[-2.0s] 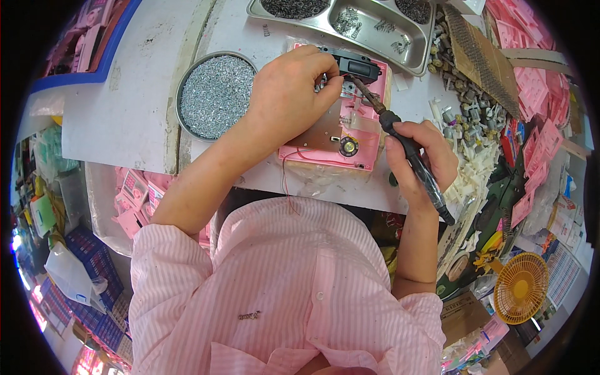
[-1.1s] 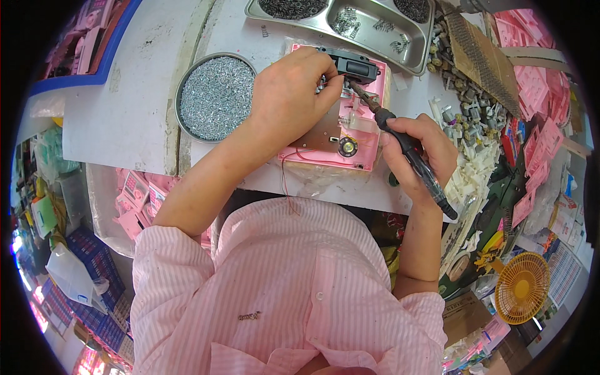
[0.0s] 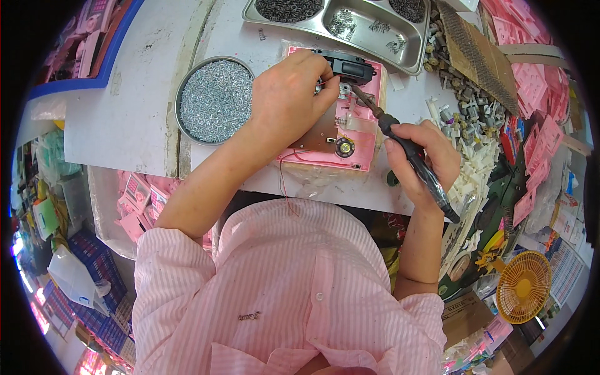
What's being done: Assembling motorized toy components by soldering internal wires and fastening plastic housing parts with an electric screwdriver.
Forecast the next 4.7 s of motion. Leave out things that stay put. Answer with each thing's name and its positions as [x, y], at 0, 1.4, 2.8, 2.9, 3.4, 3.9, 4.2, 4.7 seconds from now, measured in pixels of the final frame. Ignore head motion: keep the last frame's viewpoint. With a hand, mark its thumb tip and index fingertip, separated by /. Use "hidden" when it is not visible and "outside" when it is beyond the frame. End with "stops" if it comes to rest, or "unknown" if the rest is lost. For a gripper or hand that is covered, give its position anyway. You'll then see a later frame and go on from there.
black-handled soldering iron: [403, 143] [496, 206] [424, 198] [422, 196] [433, 205] [447, 214] [433, 208] [435, 211]
left hand: [334, 81]/[322, 77] [351, 137]/[349, 131] [342, 139]/[343, 131] [342, 139]/[342, 131] [341, 140]/[342, 131] [343, 143]/[346, 138] [336, 145]/[348, 138] [337, 147]/[347, 139]
right hand: [387, 143]/[397, 129] [433, 185]/[459, 167] [394, 189]/[400, 179] [393, 189]/[399, 179] [402, 188]/[409, 180] [409, 197]/[417, 188] [399, 197]/[406, 187] [398, 195]/[406, 184]

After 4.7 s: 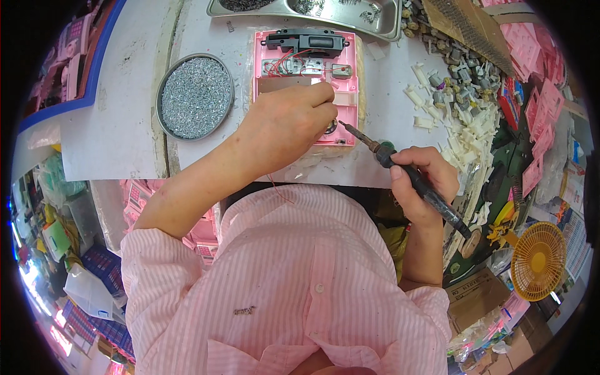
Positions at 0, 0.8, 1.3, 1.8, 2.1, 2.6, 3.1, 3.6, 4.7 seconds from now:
black-handled soldering iron: [403, 169] [530, 279] [527, 229] stops
left hand: [319, 125]/[328, 115] [316, 113]/[323, 109] [320, 114]/[318, 107] [309, 119]/[319, 95] [324, 75]/[332, 65] [315, 94]/[320, 86] [299, 87]/[308, 76] [280, 140]/[309, 88] [294, 62]/[286, 54]
right hand: [389, 169]/[396, 156] [522, 275]/[521, 276] [489, 214]/[487, 197] [331, 139]/[341, 115] [362, 123]/[367, 109] [345, 71]/[360, 73] [345, 80]/[348, 74] [518, 51]/[517, 47] [553, 201]/[559, 188]

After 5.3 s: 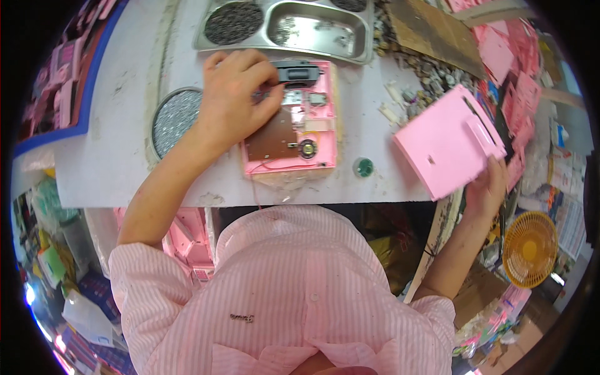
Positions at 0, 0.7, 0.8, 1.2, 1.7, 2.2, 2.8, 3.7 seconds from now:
black-handled soldering iron: [504, 222] [504, 222] [504, 222] [497, 240] [403, 146] [377, 125] [373, 122] [424, 146]
pink plastic housing cover: [449, 142] [417, 119] stops
right hand: [491, 156]/[486, 138] [492, 226]/[486, 222] [497, 231]/[491, 227] [506, 257]/[503, 254] [409, 158]/[418, 139] [355, 117]/[359, 102] [352, 116]/[356, 101] [491, 188]/[491, 175]

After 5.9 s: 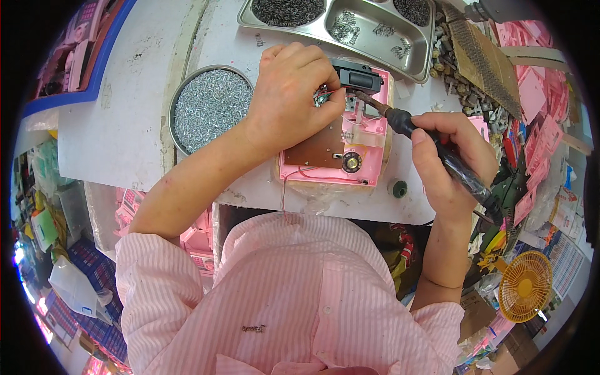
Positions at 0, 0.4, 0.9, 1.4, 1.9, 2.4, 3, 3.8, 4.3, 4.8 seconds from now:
black-handled soldering iron: [425, 142] [427, 142] [519, 251] [506, 301] [509, 241] stops
left hand: [335, 93]/[327, 89] [335, 93]/[327, 89] [318, 82]/[308, 81] [309, 76]/[299, 75] [319, 82]/[309, 83] [331, 91]/[322, 90] [326, 91]/[323, 85] [323, 94]/[320, 89] [325, 91]/[319, 89] [319, 94]/[315, 90]
right hand: [415, 132]/[419, 123] [419, 134]/[424, 121] [522, 259]/[522, 250] [509, 298]/[509, 295] [498, 268]/[497, 256] [453, 230]/[455, 210] [435, 217]/[435, 208] [437, 215]/[436, 207] [441, 215]/[440, 207] [433, 210]/[434, 202]

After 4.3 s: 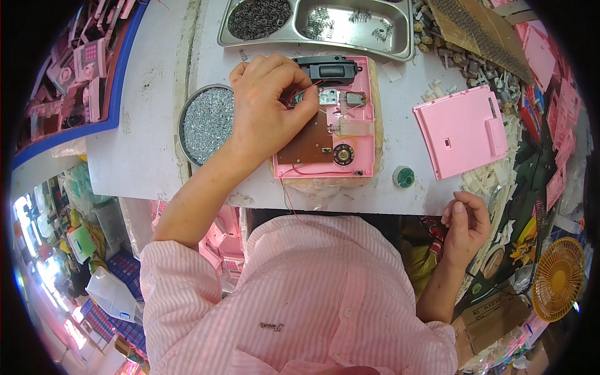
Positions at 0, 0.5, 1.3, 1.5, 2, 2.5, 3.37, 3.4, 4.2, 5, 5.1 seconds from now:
black-handled soldering iron: [539, 227] [539, 227] [539, 227] [539, 227] [539, 227] [541, 242] [542, 274] [542, 269] [372, 135] stops
right hand: [457, 203]/[455, 194] [446, 197]/[446, 188] [338, 142]/[331, 117] [338, 141]/[331, 116] [339, 144]/[330, 116] [427, 176]/[438, 153] [543, 290]/[541, 279] [546, 281]/[545, 268] [361, 138]/[382, 120] [361, 133]/[381, 116] [361, 133]/[381, 116]

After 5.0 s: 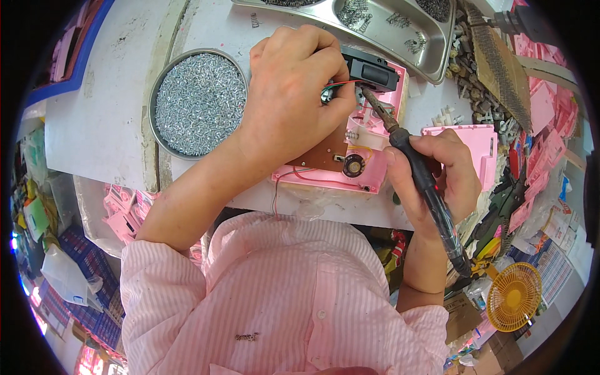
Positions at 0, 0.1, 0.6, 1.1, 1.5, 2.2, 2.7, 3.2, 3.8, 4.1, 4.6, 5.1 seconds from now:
black-handled soldering iron: [413, 163] [415, 163] [422, 169] [425, 167] [430, 171] [439, 191] [430, 185] [430, 187] [466, 227] [487, 242] [504, 254] [508, 251]
thin red wire: [339, 84] [340, 84] [338, 84] [338, 83] [337, 83] [337, 82] [338, 83] [339, 81] [337, 82] [333, 80] [326, 77] [319, 80]
right hand: [382, 151]/[413, 143] [383, 151]/[413, 143] [384, 154]/[415, 147] [384, 152]/[415, 144] [384, 152]/[415, 143] [386, 152]/[416, 148] [383, 149]/[413, 142] [381, 151]/[411, 144] [413, 179]/[447, 173] [458, 208]/[481, 206] [469, 217]/[487, 214] [472, 216]/[488, 212]

